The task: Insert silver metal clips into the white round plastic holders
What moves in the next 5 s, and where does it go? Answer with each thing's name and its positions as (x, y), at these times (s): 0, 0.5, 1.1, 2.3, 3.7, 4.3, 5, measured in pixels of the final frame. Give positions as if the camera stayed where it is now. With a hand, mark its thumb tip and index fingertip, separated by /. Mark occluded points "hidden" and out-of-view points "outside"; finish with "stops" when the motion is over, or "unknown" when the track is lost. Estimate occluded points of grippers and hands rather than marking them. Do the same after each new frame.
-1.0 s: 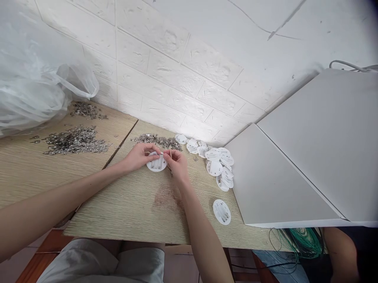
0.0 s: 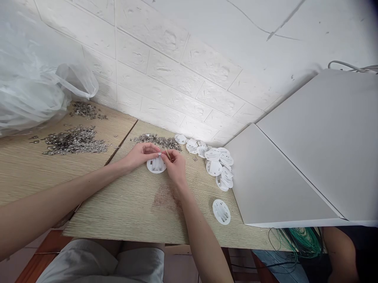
white round plastic holder: (157, 164) (154, 164) (159, 156) (158, 155) (157, 154) (157, 154) (157, 150)
left hand: (163, 154)/(161, 153) (161, 157)/(160, 154) (162, 151)/(162, 143) (161, 147)/(163, 152) (162, 148)/(162, 151) (161, 146)/(162, 149) (157, 140)/(161, 145)

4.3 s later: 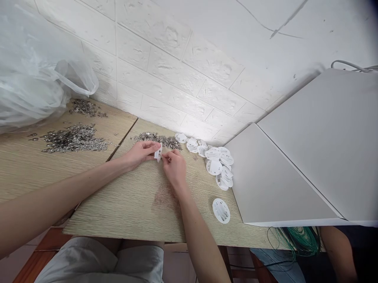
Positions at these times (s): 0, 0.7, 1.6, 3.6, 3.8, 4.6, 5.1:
white round plastic holder: (158, 153) (157, 149) (157, 157) (156, 161) (156, 160) (153, 159) (154, 151)
thin wooden stick: hidden (170, 153) hidden hidden hidden hidden (166, 162)
left hand: (162, 145)/(162, 148) (158, 139)/(162, 143) (163, 153)/(161, 153) (161, 155)/(160, 155) (161, 155)/(159, 155) (158, 154)/(155, 152) (157, 150)/(156, 152)

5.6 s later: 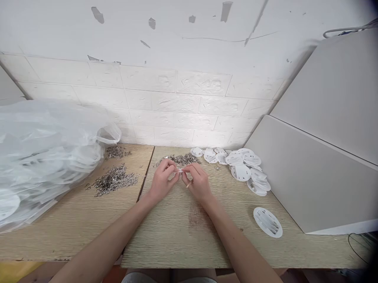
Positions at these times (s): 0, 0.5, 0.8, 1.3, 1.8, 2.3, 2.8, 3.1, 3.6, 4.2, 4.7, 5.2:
white round plastic holder: (177, 173) (178, 189) (179, 193) (180, 194) (179, 197) (179, 182) (180, 177) (180, 178) (182, 176) (182, 176) (182, 177) (180, 180)
thin wooden stick: (189, 184) (190, 179) (191, 176) (189, 177) (187, 180) (193, 171) (196, 170) (194, 170) (196, 169) (195, 169) (195, 169) (193, 170)
small silver metal clip: hidden hidden hidden hidden hidden hidden hidden hidden hidden hidden (143, 166) (152, 164)
left hand: (178, 172)/(178, 174) (178, 182)/(176, 183) (180, 187)/(180, 190) (179, 189)/(179, 191) (177, 191)/(175, 190) (182, 172)/(180, 179) unknown
right hand: (185, 172)/(181, 173) (181, 180)/(181, 182) (184, 188)/(186, 191) (185, 189)/(188, 190) (185, 191)/(187, 189) (184, 172)/(189, 179) (184, 169)/(186, 175) (184, 168)/(187, 175) (187, 166)/(189, 173) (187, 166)/(190, 174) (187, 167)/(188, 174) (185, 171)/(186, 176)

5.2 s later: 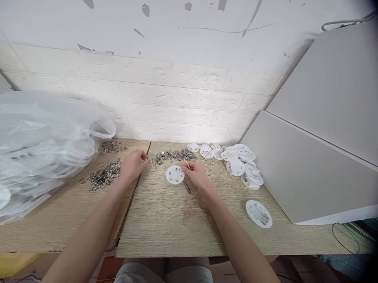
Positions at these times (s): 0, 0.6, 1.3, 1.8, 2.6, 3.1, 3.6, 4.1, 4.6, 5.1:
white round plastic holder: (175, 175) (174, 177) (176, 177) (179, 171) (178, 170) (178, 170) (179, 170) (176, 168) (169, 160) (169, 160)
thin wooden stick: (188, 165) (183, 167) (189, 165) (189, 163) (192, 164) (192, 164) (191, 165) (189, 164) (181, 172) (180, 170)
small silver metal clip: (147, 159) (175, 166) (179, 169) (180, 167) (182, 167) (182, 167) (181, 166) (179, 166) hidden hidden
left hand: (145, 160)/(146, 161) (173, 169)/(175, 171) (178, 188)/(181, 169) (182, 178)/(178, 162) (181, 176)/(178, 162) (181, 175)/(179, 162) (181, 176)/(180, 164) (180, 172)/(179, 163) (168, 156)/(171, 156) (167, 155)/(171, 158)
right hand: (181, 166)/(181, 170) (176, 165)/(176, 174) (179, 169)/(179, 169) (181, 168)/(181, 168) (183, 165)/(185, 169) (184, 166)/(187, 171) (181, 166)/(186, 172) (181, 165)/(183, 172) (177, 178)/(182, 180) (181, 170)/(179, 173)

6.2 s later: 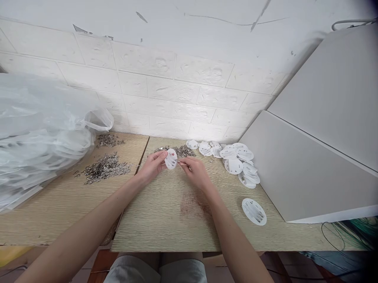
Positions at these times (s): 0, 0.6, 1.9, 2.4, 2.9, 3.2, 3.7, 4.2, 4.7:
left hand: (168, 152)/(172, 155) (173, 161)/(178, 157) (173, 159)/(177, 157) (177, 163)/(179, 157) (172, 158)/(176, 156) (173, 159)/(176, 156) (176, 162)/(179, 158) (172, 159)/(177, 157) (172, 158)/(176, 155)
right hand: (181, 163)/(176, 163) (183, 165)/(177, 168) (183, 166)/(177, 169) (184, 165)/(178, 169) (182, 164)/(177, 166) (182, 164)/(178, 168) stops

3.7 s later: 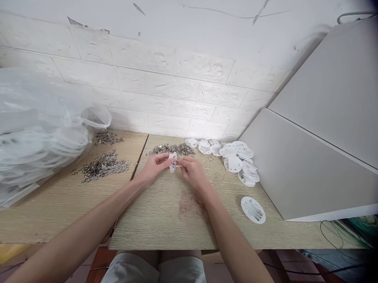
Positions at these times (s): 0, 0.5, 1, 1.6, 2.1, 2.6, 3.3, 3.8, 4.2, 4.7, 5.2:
white round plastic holder: (172, 162) (172, 160) (172, 159) (176, 161) (177, 168) (174, 170) (176, 169) (171, 174) (166, 181) (154, 194) (153, 200)
thin wooden stick: (180, 166) (183, 163) (181, 165) hidden hidden hidden (190, 160) (187, 161) (184, 161) (187, 160) (185, 162)
left hand: (175, 160)/(178, 156) (171, 157)/(176, 155) (171, 156)/(175, 153) (174, 162)/(178, 152) (174, 161)/(175, 153) (175, 162)/(176, 155) (172, 157)/(176, 161) (169, 165)/(169, 166) (166, 174)/(167, 176) (157, 188)/(158, 190) (151, 196)/(160, 193)
right hand: (182, 165)/(177, 169) (181, 162)/(177, 167) (179, 165)/(178, 169) (179, 158)/(179, 161) (176, 162)/(173, 162) (175, 163)/(172, 164) (178, 161)/(175, 162) (172, 164)/(170, 167) (177, 161)/(175, 166) (181, 158)/(184, 166) (177, 159)/(178, 166)

